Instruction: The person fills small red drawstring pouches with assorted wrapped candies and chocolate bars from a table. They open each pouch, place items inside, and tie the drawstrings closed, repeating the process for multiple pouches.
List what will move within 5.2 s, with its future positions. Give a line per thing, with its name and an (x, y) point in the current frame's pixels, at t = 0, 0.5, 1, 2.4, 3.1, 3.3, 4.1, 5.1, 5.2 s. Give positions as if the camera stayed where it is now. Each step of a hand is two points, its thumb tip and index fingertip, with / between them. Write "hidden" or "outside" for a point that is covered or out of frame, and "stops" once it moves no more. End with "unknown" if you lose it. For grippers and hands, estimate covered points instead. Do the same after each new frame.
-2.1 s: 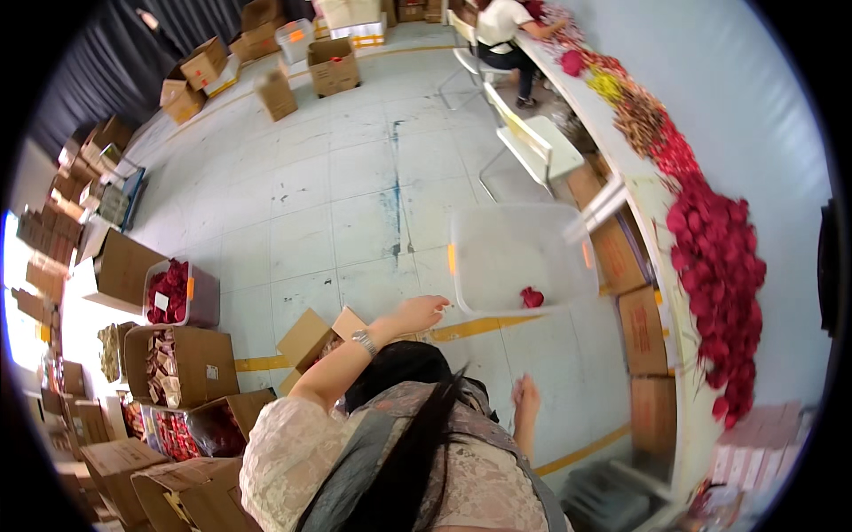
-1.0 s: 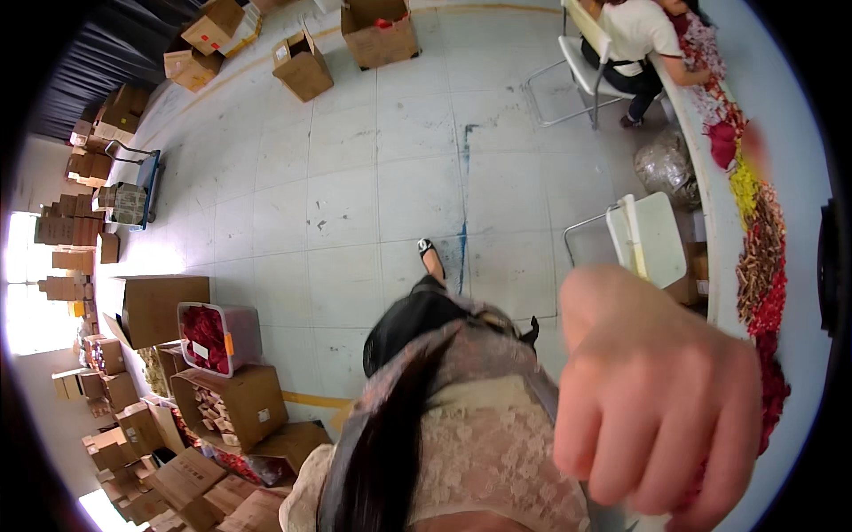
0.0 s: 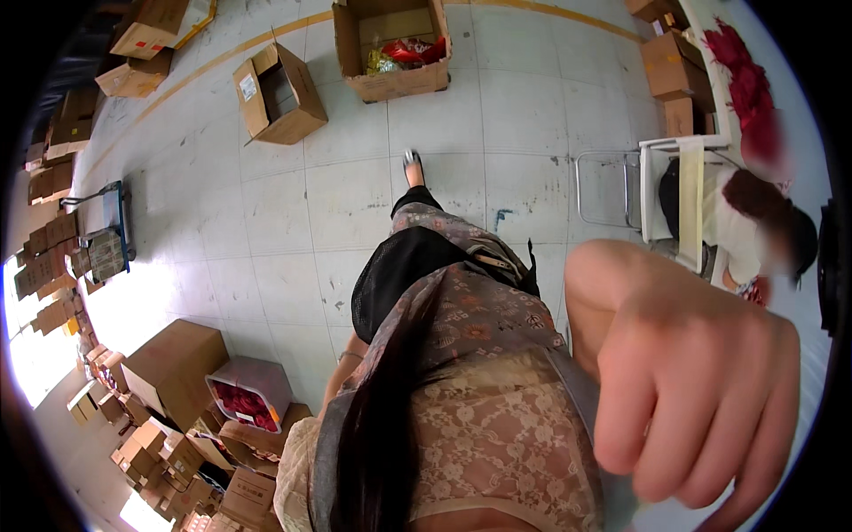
left hand: (359, 303)/(362, 304) (296, 88)/(301, 92) (344, 90)/(348, 92) (407, 42)/(411, 57) (407, 26)/(407, 34) (470, 7)/(467, 14) outside unknown

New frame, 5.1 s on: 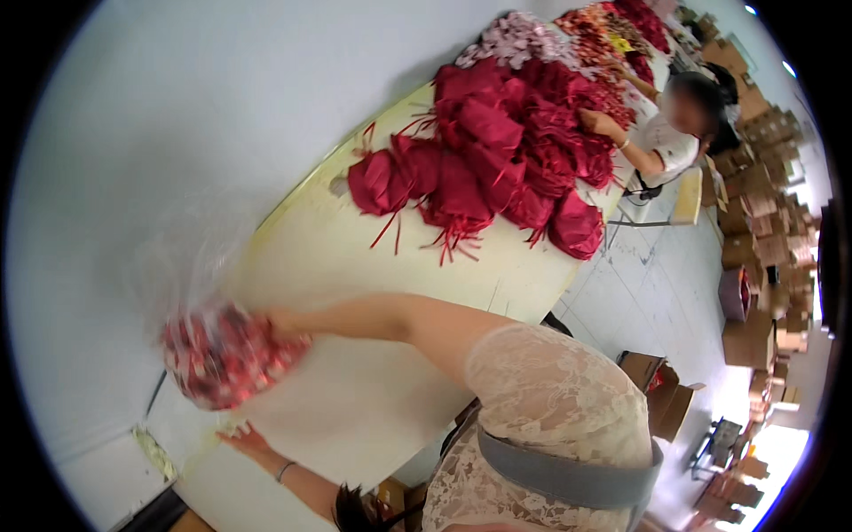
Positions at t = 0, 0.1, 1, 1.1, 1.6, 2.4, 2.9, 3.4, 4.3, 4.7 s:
clear plastic bag of red candies: (226, 352) (250, 360) (595, 94) (613, 58) (593, 26) outside outside (486, 97) (259, 299) (274, 311)
left hand: (216, 433)/(221, 428) (212, 421)/(215, 413) (549, 84)/(515, 77) (573, 37)/(543, 30) outside/(586, 5) outside outside (630, 35)/(611, 22) outside/(159, 18) (667, 219)/(664, 194)
right hand: (270, 333)/(256, 314) (313, 349)/(292, 338) (725, 115)/(722, 101) (725, 80)/(726, 75) (610, 5)/(608, 2) (592, 54)/(585, 48) (583, 28)/(578, 25) (709, 12)/(702, 7) (666, 215)/(663, 208) (702, 267)/(702, 262)

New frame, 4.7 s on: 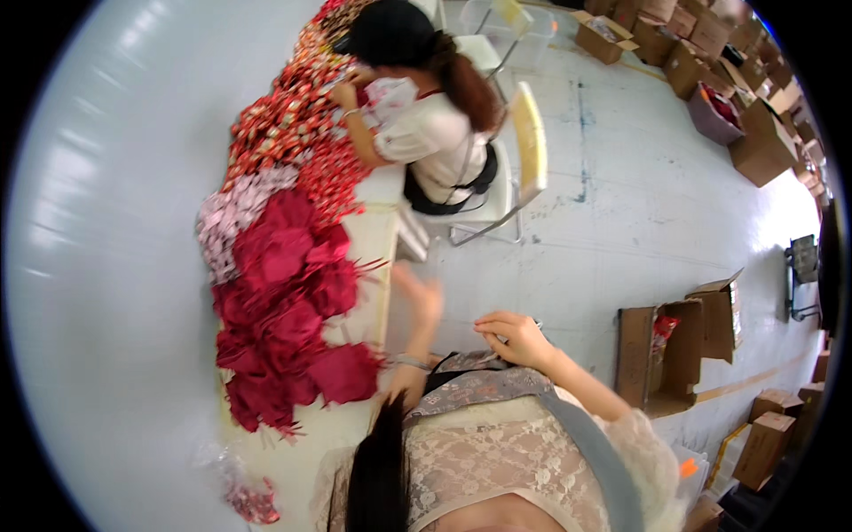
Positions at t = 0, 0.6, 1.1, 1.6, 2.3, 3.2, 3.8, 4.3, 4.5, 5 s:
white folding chair: (486, 44) (486, 44) (486, 44) (486, 44) (500, 57) (484, 77) (474, 89) (474, 89) (474, 89) hidden
small white wrapped candy: hidden hidden hidden hidden hidden hidden (456, 139) (460, 151) (451, 140) (418, 107)
left hand: (429, 284)/(393, 270) (607, 221)/(599, 196) (609, 139)/(600, 139) (599, 110)/(600, 119) (532, 43)/(531, 52) (468, 36)/(465, 40) (464, 125)/(461, 130) (459, 147)/(459, 150) (464, 142)/(464, 144) (449, 112)/(450, 112)
right hand: (490, 337)/(483, 331) (659, 242)/(655, 236) (687, 131)/(683, 130) (575, 27)/(572, 31) (550, 34)/(552, 39) (405, 15)/(401, 15) (425, 43)/(421, 48) (418, 27)/(419, 24) (420, 29)/(419, 28) (427, 45)/(427, 51)

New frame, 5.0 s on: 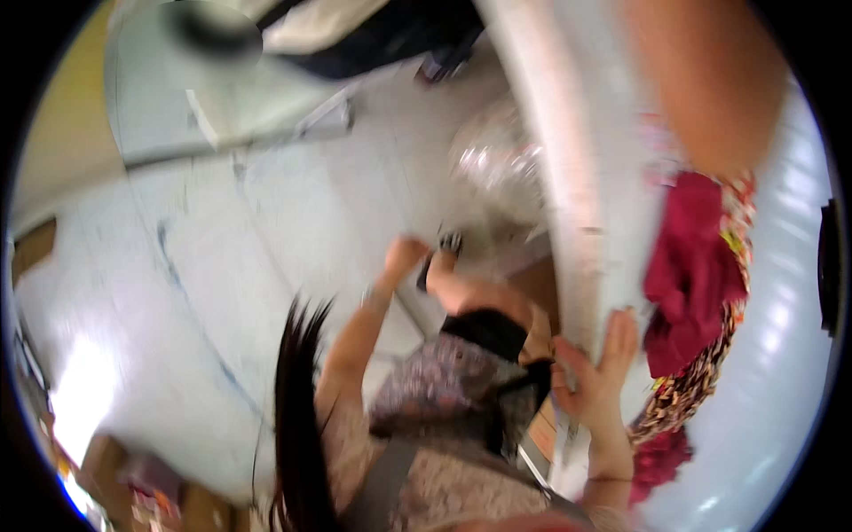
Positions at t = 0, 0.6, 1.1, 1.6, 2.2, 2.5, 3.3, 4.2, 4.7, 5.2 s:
small white wrapped candy: (484, 169) (769, 120) hidden hidden hidden hidden hidden hidden hidden hidden
red drawstring pouch: hidden (690, 238) (714, 258) (739, 316) (757, 392) (667, 441) (633, 410) (670, 432) (654, 442) (635, 429)
red drawstring pouch: hidden (705, 272) (706, 274) (720, 322) (684, 336) stops
red drawstring pouch: hidden (655, 313) (655, 313) (689, 368) (640, 362) stops
handful of wrapped candies and chocolate: hidden hidden hidden hidden (676, 371) (661, 362) (747, 249) (648, 428) hidden hidden
left hand: (419, 256)/(416, 259) (760, 188)/(764, 141) (733, 248)/(741, 218) (728, 315)/(745, 308) (756, 396)/(768, 384) (662, 434)/(675, 431) (640, 391)/(648, 387) (658, 432)/(681, 424) (657, 435)/(668, 425) (615, 424)/(641, 406)
right hand: (566, 365)/(561, 343) (549, 400)/(553, 389) (696, 316)/(739, 300) (701, 369)/(708, 364) (670, 370)/(680, 365) (657, 367)/(669, 354) (746, 248)/(743, 244) (646, 429)/(654, 424) (644, 446)/(643, 423) (640, 428)/(651, 419)

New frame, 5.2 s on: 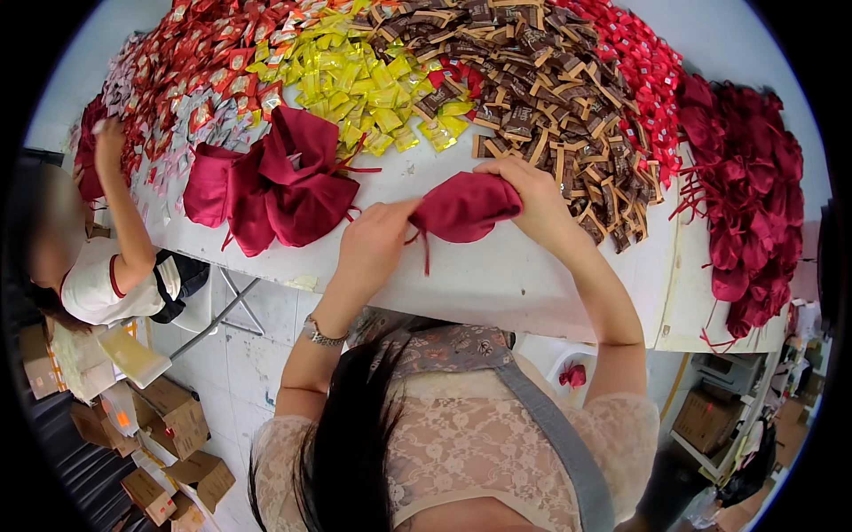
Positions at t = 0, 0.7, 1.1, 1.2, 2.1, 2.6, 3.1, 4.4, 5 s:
red drawstring pouch: (463, 207) (449, 223) (462, 307) (554, 242) hidden hidden hidden hidden hidden
red drawstring pouch: (301, 146) (301, 146) (301, 146) (304, 144) (400, 224) (397, 222) (418, 183) (419, 185) (453, 194)
handful of wrapped candies and chocolate: hidden hidden hidden hidden (439, 135) outside (651, 35) hidden hidden
left hand: (412, 240)/(411, 195) (356, 220)/(351, 255) (397, 246)/(391, 237) (334, 176)/(310, 161) (376, 199)/(372, 182) (373, 197)/(375, 190) (287, 229)/(285, 199) (386, 193)/(385, 174) (435, 219)/(428, 158)
right hand: (494, 192)/(483, 169) (514, 220)/(508, 184) (498, 294)/(505, 253) (595, 231)/(592, 197) (436, 139)/(443, 132) outside (640, 23)/(643, 36) (421, 205)/(442, 187) (497, 208)/(486, 174)

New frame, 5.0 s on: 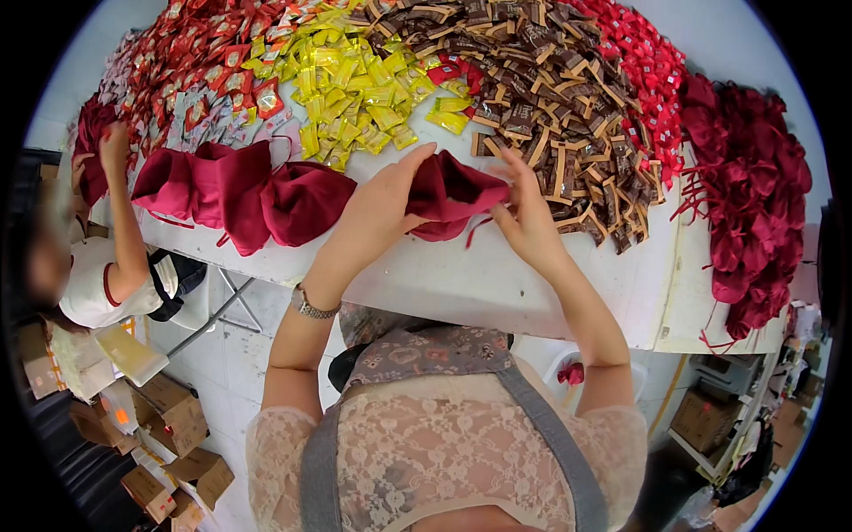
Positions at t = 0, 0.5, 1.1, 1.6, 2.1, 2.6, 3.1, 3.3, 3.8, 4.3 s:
red drawstring pouch: (453, 196) (449, 224) (452, 244) (479, 269) hidden hidden hidden hidden hidden hidden
red drawstring pouch: (306, 202) (306, 202) (306, 202) (306, 202) (367, 200) (378, 220) (378, 222) (378, 221) (381, 223) (382, 235)
handful of wrapped candies and chocolate: hidden hidden hidden hidden (448, 109) (475, 120) (455, 90) (462, 107) (440, 108) outside
left hand: (434, 220)/(427, 157) (403, 232)/(406, 195) (381, 222)/(394, 192) (377, 243)/(377, 217) (328, 242)/(336, 220) (365, 216)/(352, 163) (359, 201)/(359, 179) (360, 200)/(361, 181) (360, 200)/(363, 183) (363, 210)/(365, 191)
right hand: (497, 208)/(487, 173) (519, 216)/(511, 178) (534, 288)/(532, 272) (498, 293)/(477, 260) (476, 109)/(464, 98) (472, 120)/(483, 111) (475, 99)/(468, 91) (476, 122)/(465, 109) (450, 115)/(441, 104) outside

